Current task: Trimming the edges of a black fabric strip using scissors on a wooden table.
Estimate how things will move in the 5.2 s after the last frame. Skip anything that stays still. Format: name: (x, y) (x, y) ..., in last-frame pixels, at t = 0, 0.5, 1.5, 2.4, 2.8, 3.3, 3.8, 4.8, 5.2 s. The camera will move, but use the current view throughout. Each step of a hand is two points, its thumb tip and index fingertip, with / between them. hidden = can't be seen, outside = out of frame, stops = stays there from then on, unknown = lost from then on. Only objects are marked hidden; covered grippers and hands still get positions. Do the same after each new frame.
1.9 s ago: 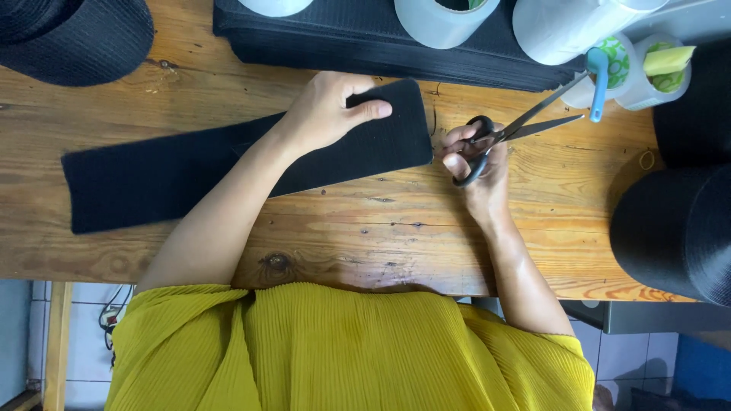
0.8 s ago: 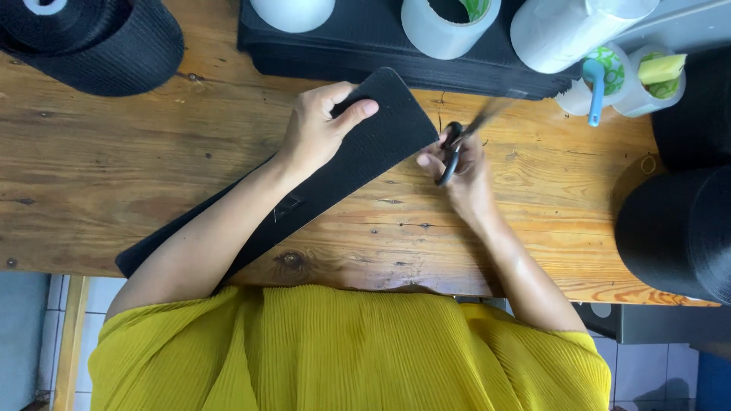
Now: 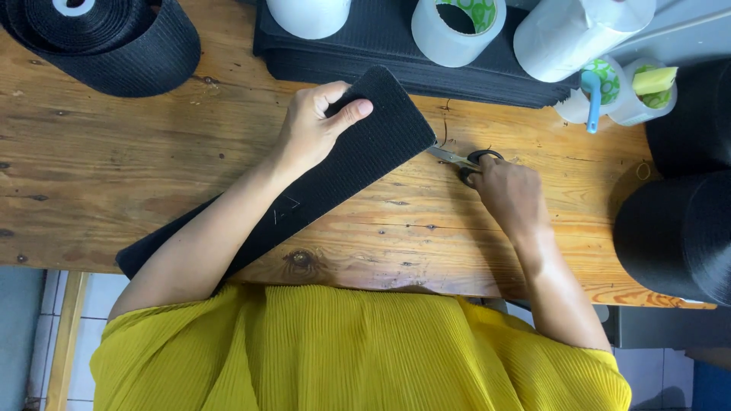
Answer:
black fabric strip: (289, 201) (301, 205) (298, 199) (286, 213) (303, 223) (309, 221) (309, 223) (307, 216) (303, 213)
black-handled scissors: (452, 158) (446, 157) hidden (444, 144) (444, 144) (444, 144) (444, 144) (445, 147) (459, 120)
left hand: (370, 103)/(361, 115) (380, 106)/(372, 121) (383, 99)/(378, 112) (367, 123)/(347, 140) (410, 134)/(418, 116) (418, 152)/(409, 134) (418, 138)/(408, 134) (408, 126)/(403, 124) (402, 122)/(396, 120)
right hand: (475, 179)/(489, 173) (466, 172)/(472, 159) (427, 151)/(440, 129) (402, 157)/(408, 158) (405, 158)/(418, 162) (411, 158)/(418, 157) (411, 155)/(416, 149) (462, 176)/(478, 162) (468, 166)/(456, 156)

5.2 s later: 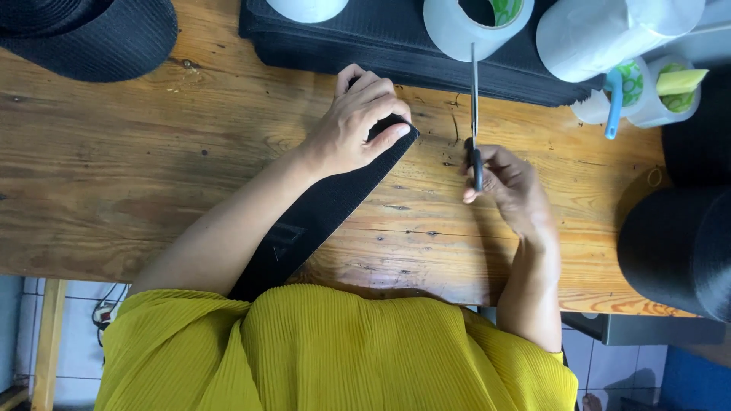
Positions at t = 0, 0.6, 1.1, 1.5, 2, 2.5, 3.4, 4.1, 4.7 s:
black-handled scissors: (474, 128) (427, 153) stops
right hand: (479, 177)/(465, 163) (407, 197)/(440, 175) (401, 193)/(435, 175) (400, 193)/(435, 176) (400, 192)/(439, 173) (401, 191)/(438, 173) (400, 190)/(437, 178) stops

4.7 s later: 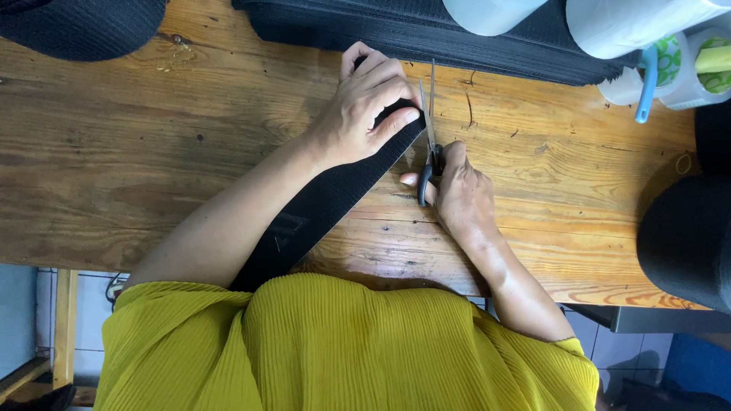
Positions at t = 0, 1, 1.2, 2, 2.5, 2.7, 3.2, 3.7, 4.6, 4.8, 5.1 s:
black-handled scissors: (431, 135) (454, 126) (436, 137) (428, 137) (430, 137) (430, 137) (430, 137) (429, 136) (429, 134) (474, 126) (467, 127)
right hand: (404, 176)/(447, 165) (423, 174)/(462, 151) (414, 184)/(454, 157) (406, 183)/(449, 157) (407, 184)/(447, 156) (407, 183)/(447, 157) (405, 182)/(449, 157) (404, 182)/(450, 163) (405, 175)/(449, 167) (435, 165)/(457, 154) (430, 173)/(458, 159)

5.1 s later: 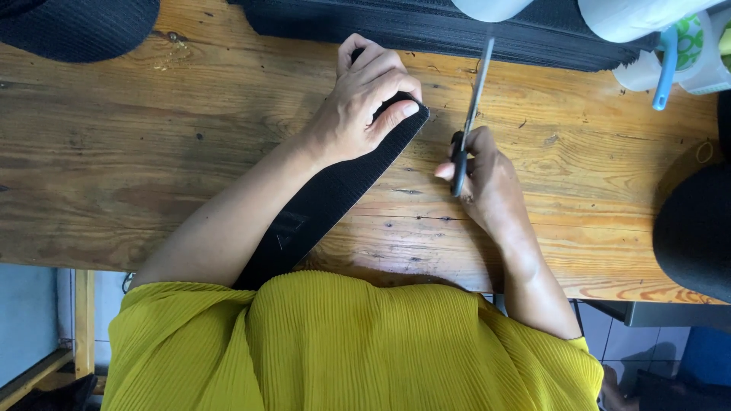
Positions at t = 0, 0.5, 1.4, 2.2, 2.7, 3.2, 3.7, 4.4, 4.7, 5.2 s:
black-handled scissors: (471, 119) (433, 130) stops
right hand: (433, 168)/(462, 153) (413, 182)/(449, 154) (406, 178)/(448, 156) (406, 178)/(448, 154) (400, 181)/(445, 155) (404, 178)/(449, 153) stops

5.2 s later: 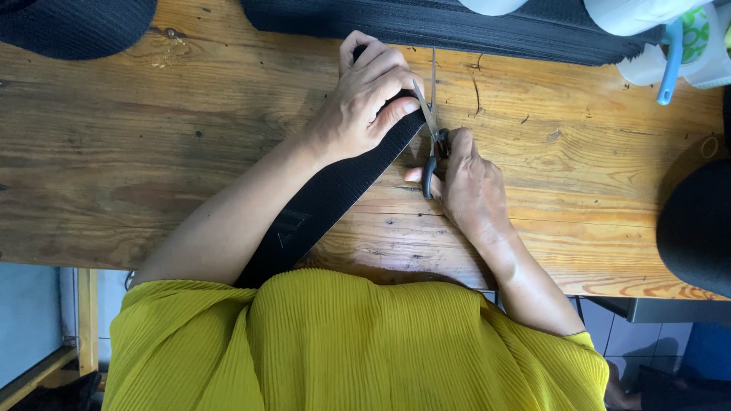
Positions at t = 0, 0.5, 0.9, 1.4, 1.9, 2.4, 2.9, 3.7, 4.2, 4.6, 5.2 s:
black-handled scissors: (432, 124) (433, 125) (432, 125) (432, 125) (433, 125) (432, 125) (452, 120) (440, 129) stops
right hand: (406, 175)/(453, 147) (406, 175)/(452, 149) (407, 174)/(452, 149) (404, 174)/(455, 152) (403, 173)/(455, 157) (405, 171)/(454, 157) (418, 164)/(462, 144) (423, 177)/(467, 149) (423, 176)/(466, 147) (419, 175)/(464, 151) (417, 171)/(471, 150)

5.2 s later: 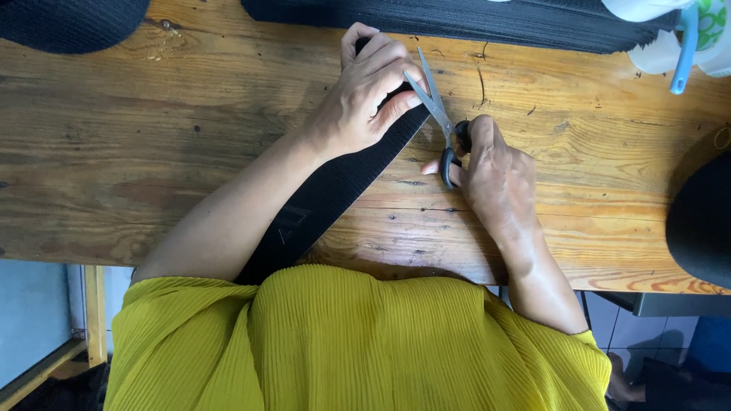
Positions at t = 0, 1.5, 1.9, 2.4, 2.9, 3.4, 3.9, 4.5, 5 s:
black-handled scissors: (443, 119) (513, 109) (508, 108) stops
left hand: (421, 95)/(420, 92) (431, 100)/(422, 98) (432, 100)/(424, 99) (432, 103)/(423, 97) (431, 103)/(422, 99) (431, 104)/(421, 98) (432, 106)/(424, 100) (433, 109)/(426, 107) (432, 108)/(424, 107)
right hand: (420, 165)/(476, 143) (518, 145)/(543, 113) (520, 113)/(530, 91) (430, 145)/(440, 103) (442, 151)/(445, 120) (445, 145)/(451, 108) (450, 129)/(444, 117) (454, 111)/(438, 122) (456, 121)/(445, 118)

